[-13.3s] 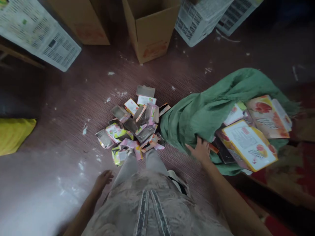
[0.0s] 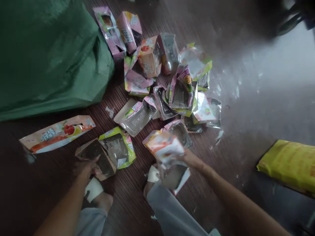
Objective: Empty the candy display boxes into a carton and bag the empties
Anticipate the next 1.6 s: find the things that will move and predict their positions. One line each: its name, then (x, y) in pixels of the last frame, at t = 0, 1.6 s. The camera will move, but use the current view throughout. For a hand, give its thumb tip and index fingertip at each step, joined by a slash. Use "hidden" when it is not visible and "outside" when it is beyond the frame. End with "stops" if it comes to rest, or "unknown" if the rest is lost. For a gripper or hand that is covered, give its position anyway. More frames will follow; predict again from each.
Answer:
bunch of empty orange and green candy boxes: (166, 154) (166, 167)
left hand: (98, 158)/(89, 159) (164, 149)/(165, 143)

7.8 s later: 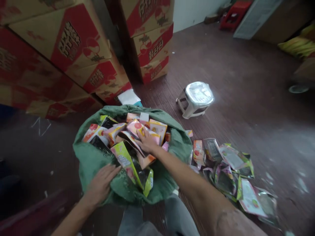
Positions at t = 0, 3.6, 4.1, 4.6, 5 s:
green woven sack: (133, 161) hidden hidden (159, 154) (159, 154)
bunch of empty orange and green candy boxes: (135, 147) (132, 167) hidden hidden hidden
pink empty candy box with clear window: (225, 180) (225, 180) (225, 180) (225, 180) (222, 171)
right hand: (135, 141)/(137, 132) outside unknown

